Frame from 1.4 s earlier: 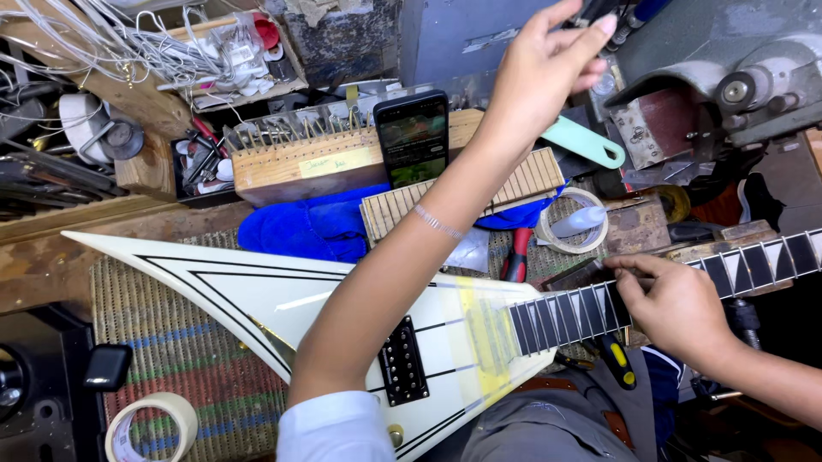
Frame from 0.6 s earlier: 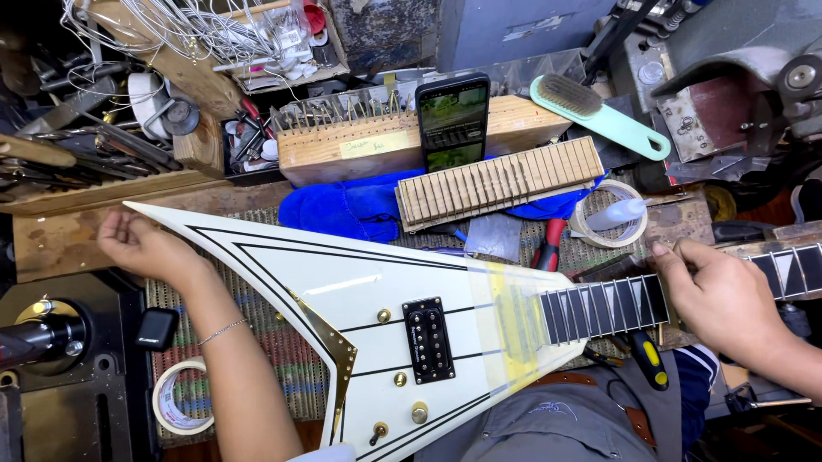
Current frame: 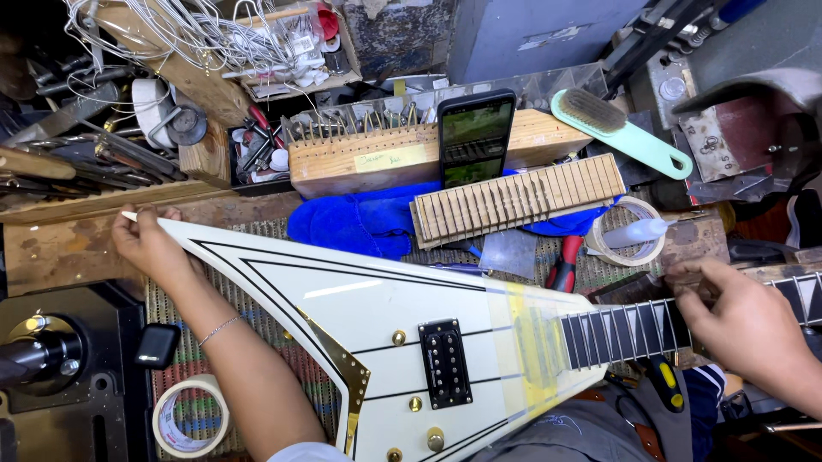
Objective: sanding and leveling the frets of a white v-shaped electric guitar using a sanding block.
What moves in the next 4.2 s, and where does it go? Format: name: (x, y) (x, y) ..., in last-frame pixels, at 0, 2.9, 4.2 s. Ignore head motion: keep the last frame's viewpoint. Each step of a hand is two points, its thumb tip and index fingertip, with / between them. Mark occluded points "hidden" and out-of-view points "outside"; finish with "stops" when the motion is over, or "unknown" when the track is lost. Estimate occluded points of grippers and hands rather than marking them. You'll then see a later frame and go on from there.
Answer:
white V-shaped electric guitar: (442, 339) (443, 359) (446, 350)
right hand: (686, 293)/(678, 276) (699, 302)/(687, 291) (697, 310)/(687, 307)

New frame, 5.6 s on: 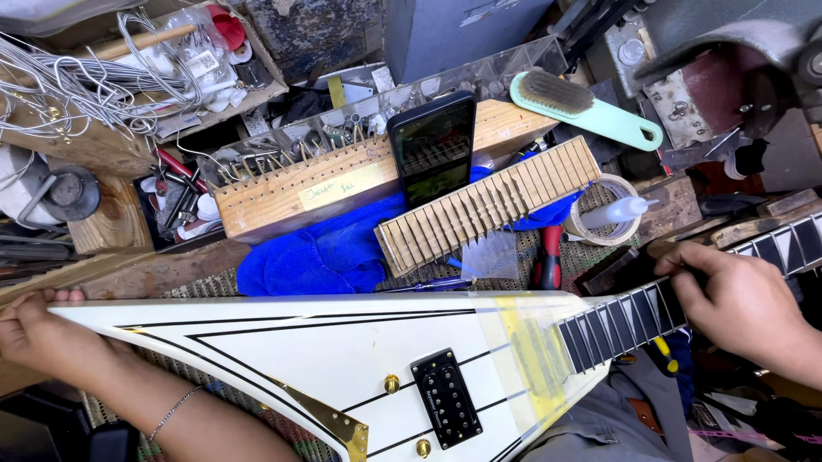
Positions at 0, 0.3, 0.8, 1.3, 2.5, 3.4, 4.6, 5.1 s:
right hand: (686, 277)/(665, 271) (679, 271)/(677, 257) (673, 272)/(683, 271) (668, 271)/(674, 279) (672, 270)/(695, 295) (675, 263)/(692, 293) (668, 255)/(662, 268) (668, 251)/(667, 267)

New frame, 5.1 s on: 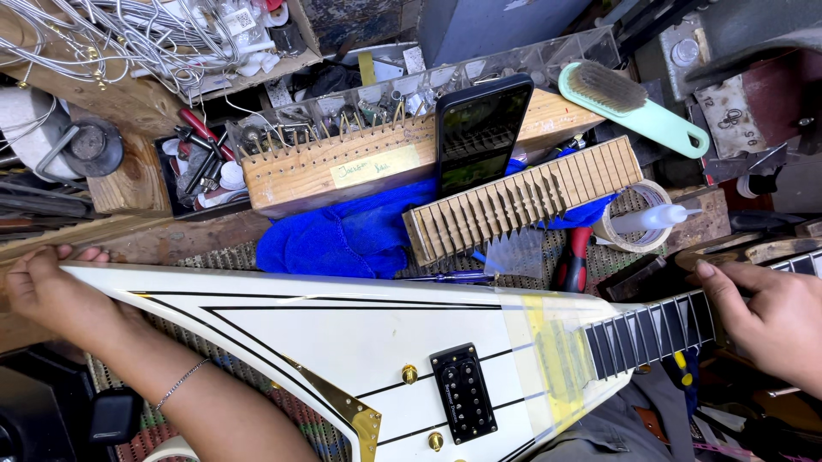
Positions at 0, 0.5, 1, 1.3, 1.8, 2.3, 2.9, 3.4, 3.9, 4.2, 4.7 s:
right hand: (705, 266)/(700, 282) (693, 269)/(723, 308) (688, 271)/(714, 290) (691, 273)/(712, 291) (708, 279)/(691, 264) (710, 278)/(694, 270) (713, 275)/(696, 271) (707, 279)/(699, 270) stops

